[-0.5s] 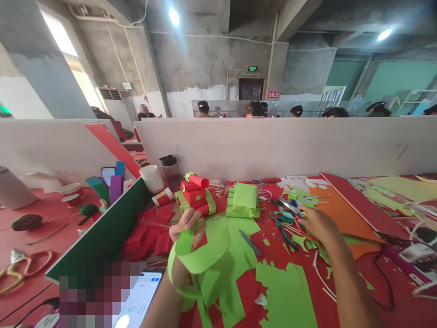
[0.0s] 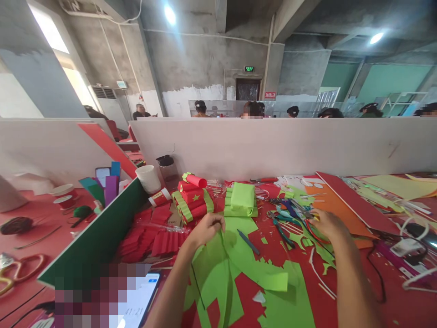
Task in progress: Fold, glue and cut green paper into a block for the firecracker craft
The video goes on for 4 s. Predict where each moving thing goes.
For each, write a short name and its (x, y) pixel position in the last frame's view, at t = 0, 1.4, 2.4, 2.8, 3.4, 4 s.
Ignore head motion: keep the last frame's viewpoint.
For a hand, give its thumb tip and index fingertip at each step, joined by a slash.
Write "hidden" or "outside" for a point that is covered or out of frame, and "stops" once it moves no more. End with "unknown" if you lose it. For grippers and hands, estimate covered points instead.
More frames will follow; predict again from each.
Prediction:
yellow-handled scissors: (311, 216) (322, 225) stops
green paper strip: (249, 269) (222, 263) (247, 258) (249, 266) (250, 273) (251, 271)
long green paper strip: (228, 278) (252, 274) (258, 304) (259, 305) (249, 292) (254, 296)
left hand: (218, 229)/(224, 233) (205, 217)/(207, 199) (221, 211)/(217, 211) (227, 216)/(222, 218) (230, 228)/(231, 226) (238, 217)/(232, 215)
right hand: (312, 218)/(311, 213) (234, 230)/(233, 218) (229, 248)/(228, 253) (233, 248)/(240, 250) (239, 231)/(242, 229) (237, 219)/(238, 218)

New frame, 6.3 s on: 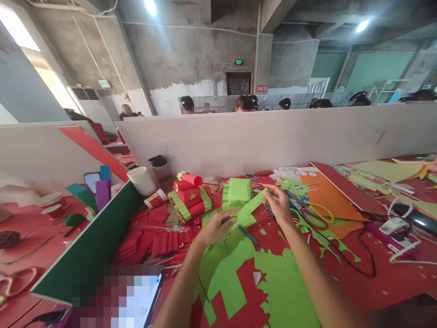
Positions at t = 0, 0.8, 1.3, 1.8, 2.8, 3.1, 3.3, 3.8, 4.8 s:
green paper strip: (246, 210) (244, 217) (245, 220) (245, 221) (225, 256) (220, 272) (225, 274) (229, 274) (231, 278)
long green paper strip: (238, 225) (237, 227) (236, 230) (238, 231) (221, 266) (217, 282) (223, 287) hidden hidden
blue-grey pen: (249, 236) (249, 236) (249, 236) (249, 236) (249, 236) (249, 236) (249, 236) (249, 236) (228, 213)
left hand: (238, 220)/(241, 211) (230, 226)/(234, 218) (227, 227)/(230, 221) (222, 236)/(227, 228) (204, 277)/(211, 246) (209, 241)/(215, 232) (212, 239)/(218, 238) (216, 237)/(220, 233) (218, 238)/(222, 230)
right hand: (265, 191)/(263, 187) (268, 200)/(265, 200) (273, 199)/(271, 199) (272, 198)/(270, 199) (227, 210)/(223, 215) (219, 220)/(212, 228) (220, 222)/(213, 230) (221, 219)/(214, 220) (223, 219)/(222, 218)

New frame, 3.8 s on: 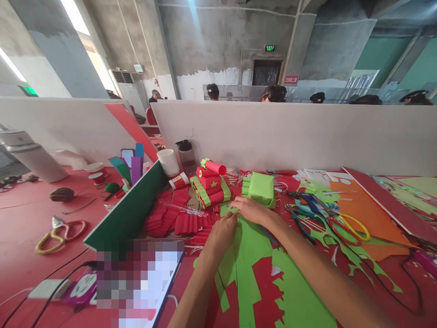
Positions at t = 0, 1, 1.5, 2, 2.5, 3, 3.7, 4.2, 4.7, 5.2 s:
green paper strip: (243, 266) (245, 271) (246, 271) (245, 270) (245, 270) (245, 270) (245, 265) (249, 260) (291, 225) (254, 211)
long green paper strip: hidden hidden hidden hidden hidden hidden (241, 274) (239, 266) (222, 226) (218, 211)
blue-grey pen: (270, 237) (250, 207) (251, 211) (251, 212) (250, 211) (251, 212) (251, 215) (256, 216) (278, 198) (276, 204)
left hand: (233, 228)/(237, 225) (234, 229)/(240, 222) (234, 229)/(239, 223) (234, 229)/(239, 223) (234, 229)/(240, 223) (234, 229)/(240, 223) (235, 229)/(235, 207) (229, 217)/(229, 207) (218, 218)/(221, 199) (236, 214)/(247, 206)
right hand: (239, 212)/(232, 211) (243, 212)/(241, 211) (245, 213)/(241, 214) (244, 213)/(241, 215) (244, 213)/(241, 215) (244, 213)/(242, 216) (244, 219)/(241, 211) (246, 217)/(248, 211) (265, 201)/(265, 195) (258, 201)/(265, 196)

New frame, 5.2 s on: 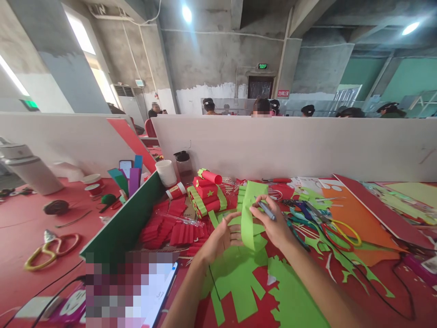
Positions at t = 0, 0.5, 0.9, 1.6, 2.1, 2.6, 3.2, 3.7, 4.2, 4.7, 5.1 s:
green paper strip: (248, 219) (249, 271) (248, 274) (256, 279) (256, 282) (255, 280) (256, 281) (256, 282) (255, 282) (255, 283) (254, 280)
blue-grey pen: (267, 210) (262, 230) (261, 231) (267, 220) (266, 220) (267, 221) (269, 221) (266, 225) stops
left hand: (230, 222)/(242, 215) (240, 232)/(239, 219) (244, 235)/(246, 223) (251, 239)/(252, 229) (250, 237)/(252, 230) (250, 237)/(252, 229) (249, 236)/(250, 224) (250, 235)/(250, 225) (250, 236)/(250, 223) (249, 235)/(250, 223) (250, 235)/(252, 219)
right hand: (252, 209)/(258, 204) (251, 232)/(255, 227) (253, 232)/(254, 227) (260, 220)/(260, 222) (259, 221)/(259, 223) (260, 222)/(260, 225) (262, 221)/(262, 224) (261, 224)/(261, 227) (262, 226)/(262, 230) (262, 228)/(262, 233) (264, 224)/(265, 229)

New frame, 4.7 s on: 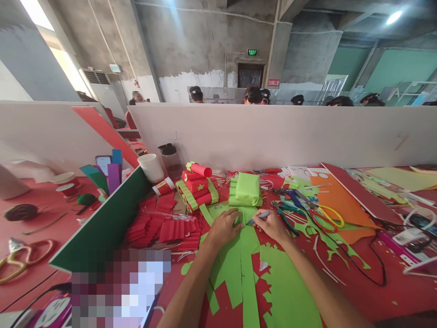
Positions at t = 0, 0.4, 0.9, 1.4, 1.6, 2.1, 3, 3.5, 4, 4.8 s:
green paper strip: (248, 271) (247, 267) (244, 259) (243, 256) (243, 256) (243, 255) (238, 250) (239, 250) (239, 250) (236, 246)
left hand: (242, 226)/(242, 214) (242, 226)/(244, 210) (234, 219)/(239, 208) (234, 220)/(237, 216) (236, 222)/(237, 216) (236, 222)/(237, 215) (231, 217)/(234, 217) (233, 221)/(234, 216) (233, 221)/(234, 216) (230, 216)/(233, 216)
right hand: (254, 218)/(254, 223) (256, 214)/(257, 219) (253, 215)/(253, 218) (250, 215)/(248, 217) (250, 215)/(248, 216) (250, 216)/(249, 219) (250, 217)/(249, 217) (248, 217)/(247, 219) (248, 219)/(247, 221) (251, 215)/(249, 217)

